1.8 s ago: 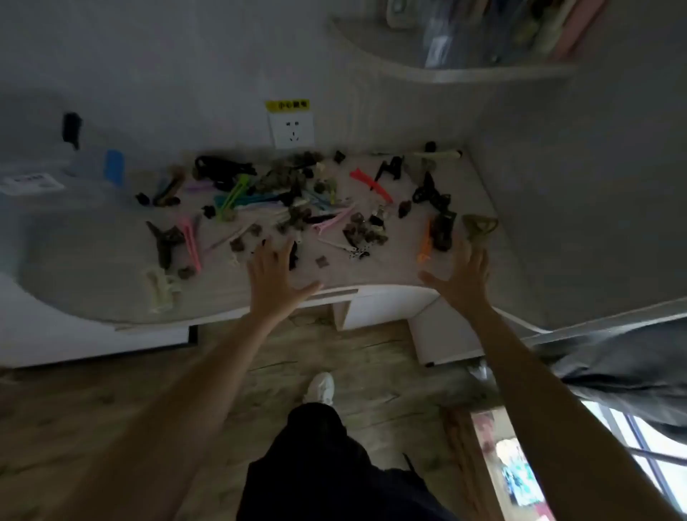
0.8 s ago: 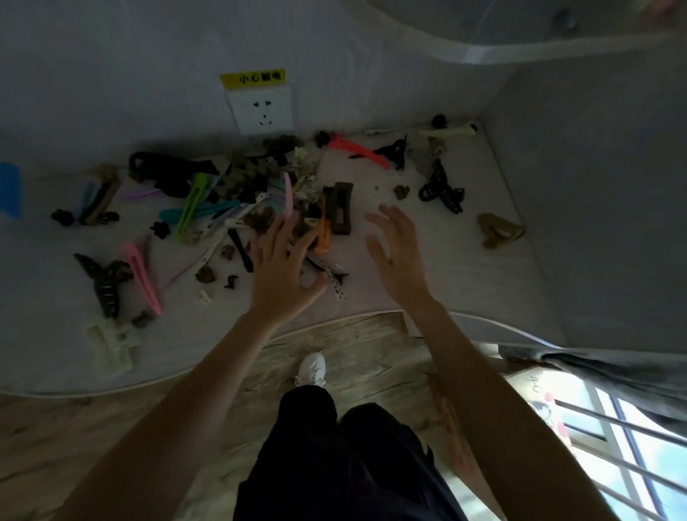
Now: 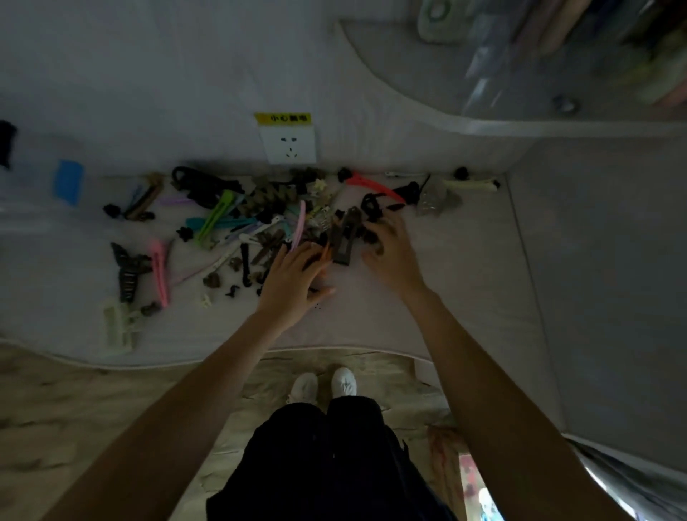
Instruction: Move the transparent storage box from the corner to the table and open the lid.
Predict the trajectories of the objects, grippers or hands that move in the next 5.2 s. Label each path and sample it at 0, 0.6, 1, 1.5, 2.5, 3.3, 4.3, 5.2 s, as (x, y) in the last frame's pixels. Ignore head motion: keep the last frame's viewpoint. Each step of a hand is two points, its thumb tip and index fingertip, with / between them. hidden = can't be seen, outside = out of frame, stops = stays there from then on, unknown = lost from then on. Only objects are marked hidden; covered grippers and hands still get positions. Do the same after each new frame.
clear storage box with black latches: outside outside outside outside (32, 316) outside (27, 313) (27, 313)
clear flat lid with sticker: outside outside outside outside outside (12, 330) hidden hidden
clear lid with blue handle: hidden hidden hidden outside outside outside (37, 205) outside
glossy black looped claw clip: (372, 207) (351, 204) stops
left hand: (333, 284)/(325, 262) outside outside outside outside outside outside outside
right hand: (363, 251)/(365, 225) (72, 195)/(70, 162) outside/(9, 121) (29, 303)/(31, 277) (8, 317)/(9, 272) (54, 349)/(79, 297) (100, 187)/(108, 182) (2, 163)/(7, 153)

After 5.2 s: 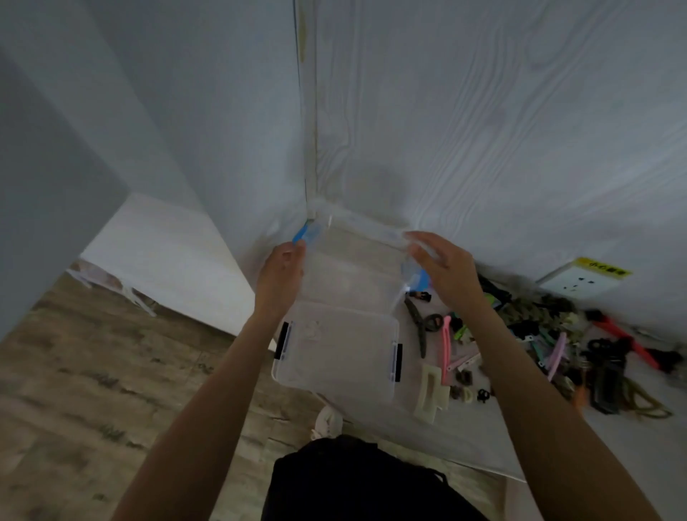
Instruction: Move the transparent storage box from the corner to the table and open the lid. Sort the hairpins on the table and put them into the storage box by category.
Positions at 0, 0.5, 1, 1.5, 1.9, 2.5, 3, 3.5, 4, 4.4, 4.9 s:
cream rectangular claw clip: (432, 392) (432, 392) (432, 392) (450, 380) (466, 369) (493, 351) (366, 269) (357, 282) stops
dark rectangular claw clip: (605, 387) (605, 387) (605, 387) (605, 387) (595, 375) (578, 355) (429, 260) (382, 266) (382, 279) stops
large black claw clip: (478, 284) (478, 284) (478, 284) (478, 284) (478, 284) (478, 284) (478, 284) (478, 284) (478, 284) (481, 289) (514, 297)
tan triangular claw clip: (644, 401) (644, 401) (644, 401) (644, 401) (644, 401) (644, 401) (644, 401) (644, 401) (644, 401) (624, 388) (600, 373)
left hand: (300, 242)/(307, 250) (293, 265)/(284, 246) (316, 267)/(295, 244) (459, 406)/(465, 354) (457, 402)/(456, 359) (496, 364)/(491, 325) (372, 279)/(372, 259) (350, 259)/(358, 247) (483, 297)/(498, 277) (472, 300)/(487, 275) (536, 314)/(521, 285)
right hand: (412, 245)/(406, 234) (413, 212)/(412, 206) (446, 257)/(451, 238) (512, 428)/(526, 388) (588, 382)/(583, 365) (574, 360)/(584, 337) (430, 261)/(441, 248) (379, 268)/(392, 243) (566, 362)/(555, 352) (643, 412)/(662, 388) (595, 373)/(612, 358)

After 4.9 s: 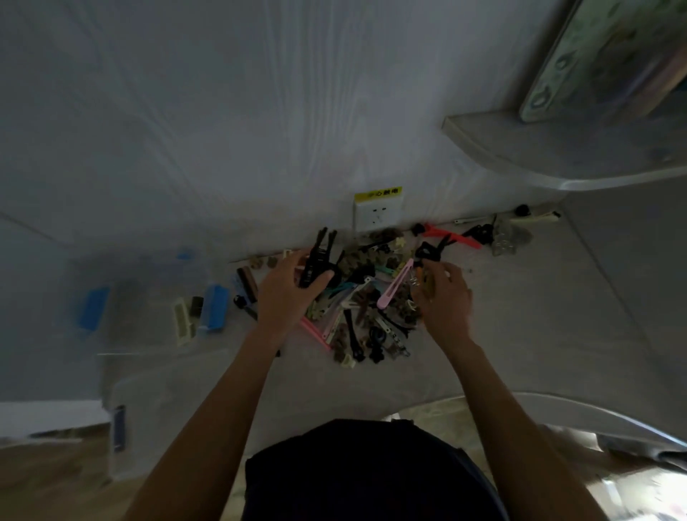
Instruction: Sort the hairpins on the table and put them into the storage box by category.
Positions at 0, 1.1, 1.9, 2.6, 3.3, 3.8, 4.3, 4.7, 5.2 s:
large black claw clip: (318, 260) (153, 316) (145, 313) stops
tan triangular claw clip: (425, 281) (166, 267) (182, 300) (182, 300) (182, 300) hidden hidden hidden hidden
olive wavy claw clip: (361, 261) (361, 261) (361, 261) (322, 256) (271, 249) (145, 308) (158, 315) (162, 322) (158, 324)
glossy black looped claw clip: (432, 251) (432, 251) (432, 251) (425, 254) (371, 274) (215, 276) (147, 289) (165, 304) (175, 305)
left hand: (330, 270)/(313, 248) (116, 303)/(120, 297) (293, 280)/(292, 261) (355, 261)/(353, 244) (289, 263)/(265, 239) (134, 326)/(135, 281) (130, 321)/(134, 331) (128, 315)/(144, 310) (215, 291)/(223, 276)
right hand: (415, 286)/(424, 265) (136, 288)/(148, 250) (356, 288)/(354, 270) (414, 267)/(421, 240) (359, 279)/(363, 262) (212, 284)/(210, 261) (147, 304)/(143, 283) (184, 310)/(179, 294) (246, 289)/(245, 283)

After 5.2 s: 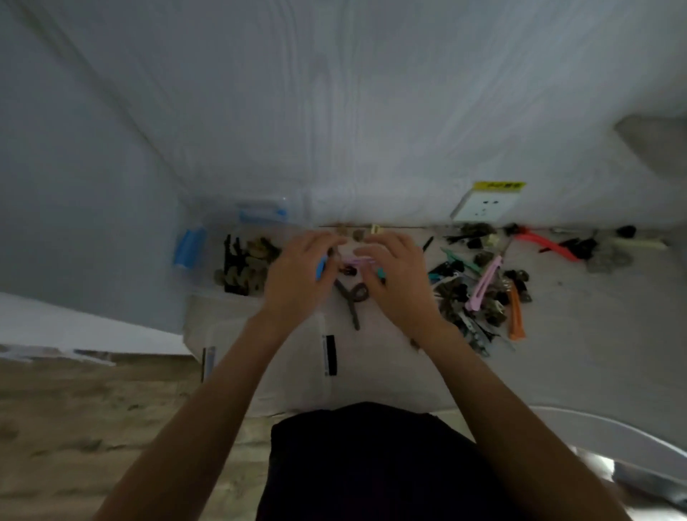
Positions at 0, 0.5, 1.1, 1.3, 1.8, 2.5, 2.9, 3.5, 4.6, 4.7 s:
transparent claw clip: (608, 256) (608, 256) (608, 256) (604, 254) (551, 302) (474, 281) (323, 224) (222, 222) (224, 249) (224, 249)
silver metal claw clip: (507, 282) (507, 282) (507, 282) (507, 282) (509, 284) (392, 237) (223, 242) hidden hidden hidden
long orange hair clip: (515, 314) (515, 314) (515, 314) (515, 314) (515, 314) (515, 314) (515, 314) (515, 314) (515, 314) (516, 299)
long red hair clip: (547, 243) (547, 243) (547, 243) (547, 243) (540, 257) (534, 256) stops
left hand: (335, 254)/(339, 241) (498, 278)/(492, 243) (483, 283)/(476, 258) (491, 281)/(491, 258) (512, 286)/(512, 272) (394, 224)/(391, 228) (220, 230)/(214, 226) (192, 269)/(185, 237) (412, 318)/(392, 298) (418, 306)/(379, 286)
right hand: (364, 259)/(360, 252) (527, 306)/(530, 288) (581, 275)/(591, 252) (581, 277)/(600, 254) (557, 315)/(566, 294) (492, 270)/(481, 263) (327, 221)/(322, 212) (213, 217)/(221, 212) (468, 343)/(471, 326) (487, 337)/(492, 321)

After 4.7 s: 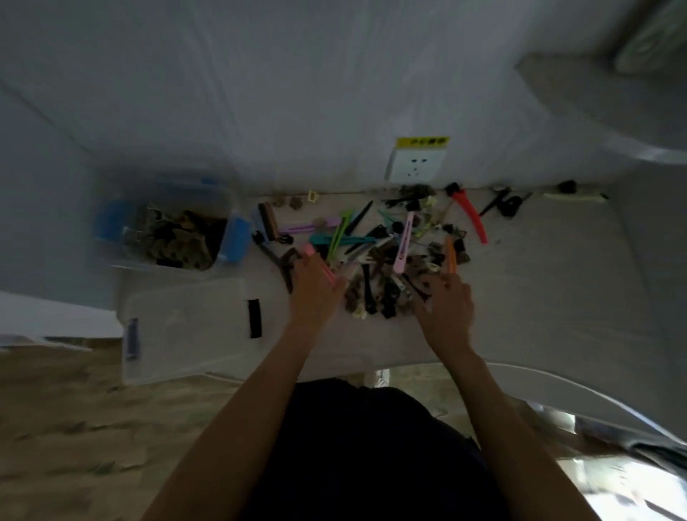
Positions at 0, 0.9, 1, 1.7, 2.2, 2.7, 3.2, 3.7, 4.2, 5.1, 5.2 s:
long coral pink hair clip: (320, 263) (349, 219) (348, 217) (364, 233) (363, 223) (357, 210) (310, 218) (206, 302) (196, 343) stops
long lime green hair clip: (339, 235) hidden hidden (360, 228) (361, 224) (363, 220) (326, 221) (264, 270) (204, 317) stops
long teal hair clip: (341, 240) (341, 240) (341, 240) hidden hidden (361, 225) (324, 233) (202, 319) (191, 352) stops
long orange hair clip: (451, 258) (411, 232) (409, 228) (445, 222) (418, 232) (404, 230) (398, 225) (293, 253) (166, 287) (199, 331) (199, 331)
long pale pink hair clip: (404, 243) (400, 257) (399, 257) (431, 235) (410, 230) (398, 229) (391, 222) (284, 255) (168, 289) (209, 321) (209, 321)
slim lavender hair clip: hidden hidden hidden hidden hidden hidden hidden (275, 234) (174, 296) (178, 323) (178, 323)
left hand: (350, 269)/(314, 253) (343, 234)/(342, 221) (343, 235)/(338, 221) (351, 241)/(351, 223) (353, 235)/(347, 216) (347, 224)/(343, 215) (306, 232)/(306, 221) (186, 320)/(198, 296) (139, 330)/(139, 309) (314, 265)/(321, 245) (313, 258)/(318, 249)
right hand: (418, 296)/(424, 281) (399, 239)/(412, 225) (398, 237)/(415, 222) (435, 217)/(434, 230) (412, 236)/(422, 233) (409, 233)/(413, 228) (393, 234)/(399, 227) (271, 248)/(274, 253) (178, 294)/(183, 289) (387, 256)/(385, 240) (390, 248)/(383, 235)

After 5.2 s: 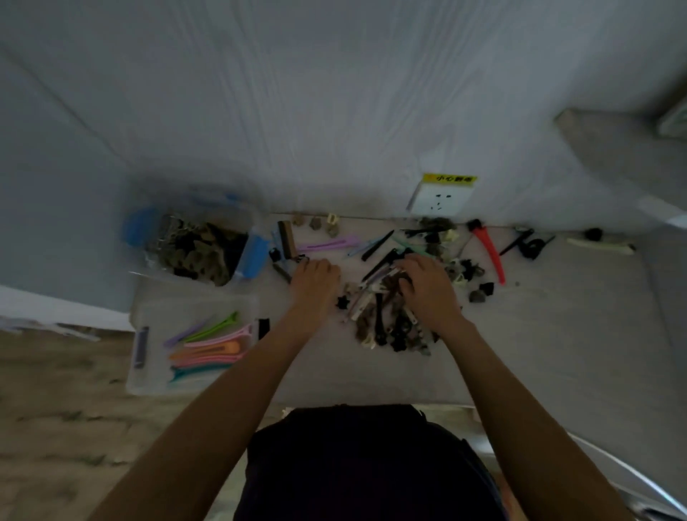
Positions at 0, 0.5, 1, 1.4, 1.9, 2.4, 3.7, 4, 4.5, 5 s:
long purple hair clip: (327, 245) (339, 243) (349, 242) (355, 231) (371, 233) (365, 246) (222, 337) (208, 343) (197, 352) (197, 352)
slim mint green hair clip: (412, 247) (412, 247) (405, 238) (409, 251) (404, 245) (414, 236) (242, 301) (221, 312) (189, 329) (189, 329)
dark brown looped claw clip: (283, 272) (283, 272) (283, 272) (283, 272) (283, 272) (283, 272) (283, 272) (283, 272) (306, 278) (328, 285)
left hand: (327, 281)/(332, 271) (352, 236)/(347, 238) (334, 247)/(336, 235) (347, 238)/(345, 228) (369, 243)/(357, 234) (360, 250)/(352, 239) (203, 356)/(198, 329) (172, 339)/(173, 332) (315, 295)/(306, 255) (334, 295)/(334, 278)
right hand: (405, 279)/(399, 264) (431, 287)/(428, 281) (415, 239)/(416, 241) (430, 250)/(425, 240) (422, 250)/(418, 238) (435, 241)/(427, 232) (245, 308)/(227, 289) (214, 331)/(204, 317) (367, 310)/(366, 291) (392, 291)/(388, 279)

